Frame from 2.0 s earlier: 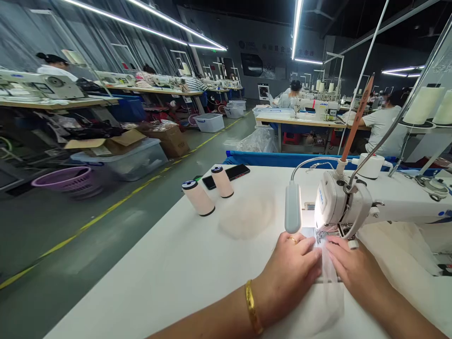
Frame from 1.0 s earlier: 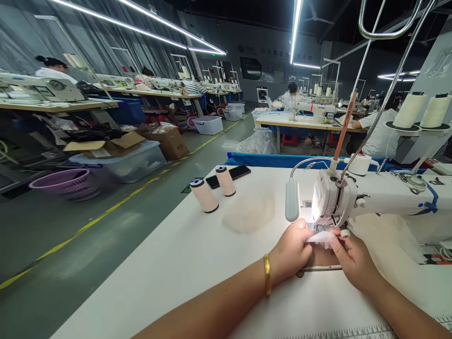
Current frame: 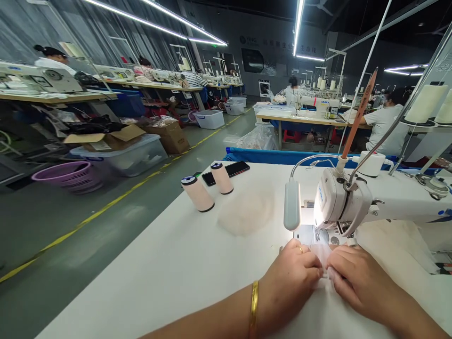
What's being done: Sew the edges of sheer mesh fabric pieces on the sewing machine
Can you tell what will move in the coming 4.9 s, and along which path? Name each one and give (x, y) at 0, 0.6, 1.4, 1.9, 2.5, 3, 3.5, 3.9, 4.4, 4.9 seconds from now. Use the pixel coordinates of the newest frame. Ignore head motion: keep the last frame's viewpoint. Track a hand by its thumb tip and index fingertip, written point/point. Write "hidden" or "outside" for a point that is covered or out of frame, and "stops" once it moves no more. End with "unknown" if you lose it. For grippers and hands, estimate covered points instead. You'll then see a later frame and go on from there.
sheer pale mesh fabric piece: (323, 266) (321, 250) (320, 258) (320, 256) (319, 250) (319, 244) (318, 242) (319, 260) stops
left hand: (316, 273)/(325, 281) (320, 248)/(319, 260) (310, 262)/(318, 272) (308, 261)/(315, 269) (308, 254)/(309, 265) (308, 243)/(310, 255) (310, 243)/(309, 251) (326, 281)/(304, 268) (316, 265)/(316, 269) (315, 258)/(317, 263)
right hand: (333, 269)/(336, 283) (330, 251)/(322, 251) (338, 262)/(327, 274) (337, 262)/(322, 264) (341, 257)/(320, 254) (340, 252)/(322, 241) (340, 251)/(321, 238) (336, 258)/(319, 258) (339, 260)/(326, 269) unknown

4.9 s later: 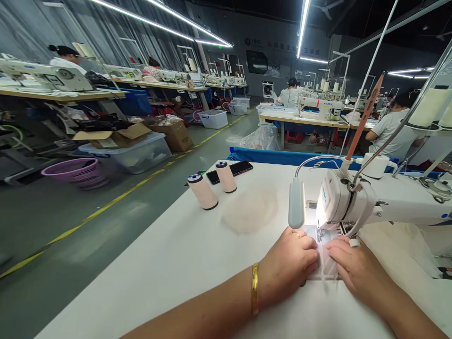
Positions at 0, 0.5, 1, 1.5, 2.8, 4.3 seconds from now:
sheer pale mesh fabric piece: (323, 260) (322, 257) (321, 255) (318, 239) (301, 276) (318, 283)
left hand: (317, 258)/(319, 263) (318, 270)/(320, 278) (311, 267)/(319, 276) (314, 248)/(315, 257) (297, 265)/(286, 261) (321, 258)/(322, 263)

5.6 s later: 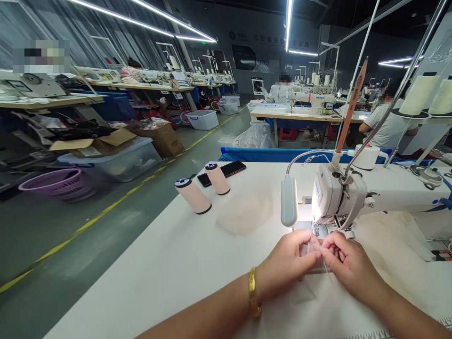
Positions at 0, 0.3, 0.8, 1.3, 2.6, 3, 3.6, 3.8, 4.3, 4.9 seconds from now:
sheer pale mesh fabric piece: (318, 278) (314, 282) (316, 279) (314, 261) (317, 239) (318, 243) (317, 246) (318, 245) (318, 243) (316, 234)
left hand: (319, 255)/(316, 257) (312, 249)/(310, 248) (315, 253)/(317, 260) (310, 244)/(312, 251) (309, 247)/(311, 249) (313, 248)/(314, 257) (308, 251)/(316, 259) (311, 252)/(319, 256) (311, 250)/(317, 255) (310, 239)/(311, 248)
right hand: (324, 250)/(326, 259) (325, 247)/(328, 256) (328, 245)/(322, 254) (330, 243)/(320, 244) (327, 238)/(322, 243) (327, 251)/(324, 262) (331, 253)/(329, 265) (333, 252)/(328, 263) (334, 249)/(320, 251) (333, 243)/(318, 241)

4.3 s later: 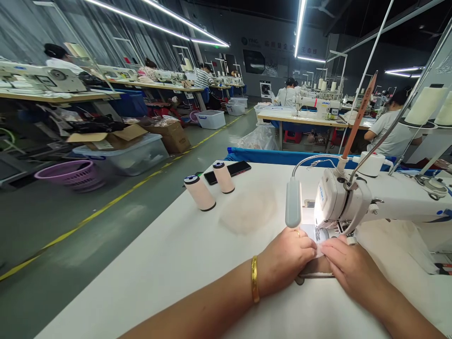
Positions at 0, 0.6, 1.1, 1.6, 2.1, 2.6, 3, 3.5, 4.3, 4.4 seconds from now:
sheer pale mesh fabric piece: (319, 248) (317, 238) (318, 240) (331, 252) (327, 251) (322, 253) (321, 252) (321, 251) (319, 242) (319, 238)
left hand: (312, 254)/(317, 260) (312, 243)/(311, 252) (319, 257)/(306, 258) (312, 254)/(303, 260) (320, 271)/(321, 263) (314, 261)/(320, 262) (313, 259)/(320, 261) (313, 260)/(318, 267) (311, 248)/(316, 256) (310, 245)/(315, 253)
right hand: (335, 255)/(321, 256) (333, 248)/(319, 246) (337, 244)/(323, 239) (349, 240)/(341, 243) (342, 249)/(327, 248) (336, 258)/(320, 260) (336, 255)/(322, 261) (337, 256)/(321, 257) (336, 254)/(320, 257) (336, 253)/(319, 251)

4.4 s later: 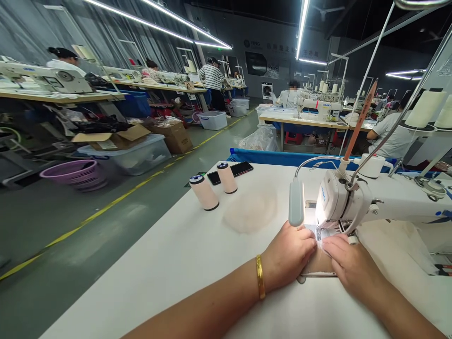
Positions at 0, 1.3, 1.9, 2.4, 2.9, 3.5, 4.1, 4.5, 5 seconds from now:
sheer pale mesh fabric piece: (320, 238) (268, 265) (217, 330) (201, 272) (244, 216) (242, 218) (248, 214) (252, 212) (252, 212)
sheer pale mesh fabric piece: hidden hidden hidden hidden hidden hidden (390, 246) (390, 253) (356, 291)
left hand: (312, 245)/(316, 253) (278, 229)/(278, 218) (263, 247)/(271, 250) (224, 219)/(236, 218) (241, 193)/(244, 192) (248, 223)/(246, 203) unknown
right hand: (337, 252)/(320, 251) (318, 275)/(299, 278) (278, 263)/(275, 224) (260, 242)/(271, 247) (267, 191)/(271, 199) (277, 195)/(275, 187) (278, 271)/(285, 268) (406, 279)/(393, 268) (356, 314)/(348, 315)

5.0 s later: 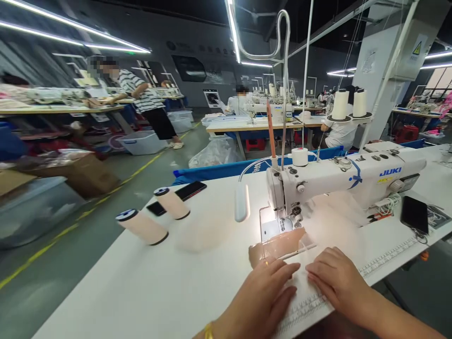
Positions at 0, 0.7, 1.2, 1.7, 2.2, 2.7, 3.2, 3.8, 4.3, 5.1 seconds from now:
sheer pale mesh fabric piece: (311, 259) (304, 259) (282, 273) (286, 274) (285, 271) (284, 273) (286, 273) (291, 270) (292, 270) (291, 263)
left hand: (288, 285)/(303, 268) (290, 287)/(294, 287) (265, 260)/(257, 263) (284, 251)/(279, 259) (284, 248)/(280, 257) (284, 248)/(278, 251) (285, 248)/(280, 254) (281, 245)/(280, 258) (280, 243)/(284, 249) (280, 247)/(285, 246)
right hand: (311, 276)/(307, 280) (319, 251)/(308, 249) (300, 249)/(292, 250) (287, 248)/(295, 251) (283, 243)/(289, 250) (286, 244)/(289, 253) (287, 244)/(290, 253) (289, 236)/(291, 242) (294, 236)/(286, 243) (296, 233)/(286, 236)

